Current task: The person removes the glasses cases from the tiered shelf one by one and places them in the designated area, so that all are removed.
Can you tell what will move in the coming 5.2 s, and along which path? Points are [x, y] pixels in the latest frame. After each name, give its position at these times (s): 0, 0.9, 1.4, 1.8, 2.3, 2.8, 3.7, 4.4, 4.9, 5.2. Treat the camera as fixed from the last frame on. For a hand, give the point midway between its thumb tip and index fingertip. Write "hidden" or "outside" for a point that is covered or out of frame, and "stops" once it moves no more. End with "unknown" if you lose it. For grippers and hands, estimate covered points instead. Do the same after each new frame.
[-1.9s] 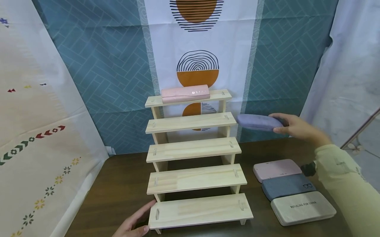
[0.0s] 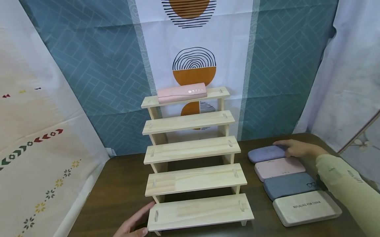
glossy pink flap glasses case: [182, 93] [182, 93] [182, 93] [182, 93] [182, 93] [182, 94] [200, 91] [203, 91] [208, 91] [212, 91]
left hand: [148, 217] [147, 218] [147, 218] [146, 220] [146, 222] [145, 226] stops
right hand: [279, 151] [273, 149] [262, 115] [238, 85] [214, 76] [200, 90] [216, 86] [215, 88] [222, 87] [224, 86]

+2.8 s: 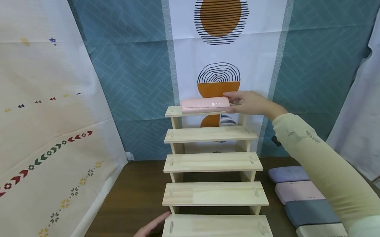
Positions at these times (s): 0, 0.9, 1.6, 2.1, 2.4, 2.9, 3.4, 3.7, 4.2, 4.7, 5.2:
glossy pink flap glasses case: [205, 105] [223, 103] [226, 103] [231, 103] [235, 104] [249, 103] [273, 106] [286, 115] [290, 144] [284, 156] [284, 157]
right hand: [223, 102] [240, 100] [238, 101] [245, 101] [248, 100] [264, 101] [289, 107] [302, 117] [303, 144] [296, 153] [294, 153]

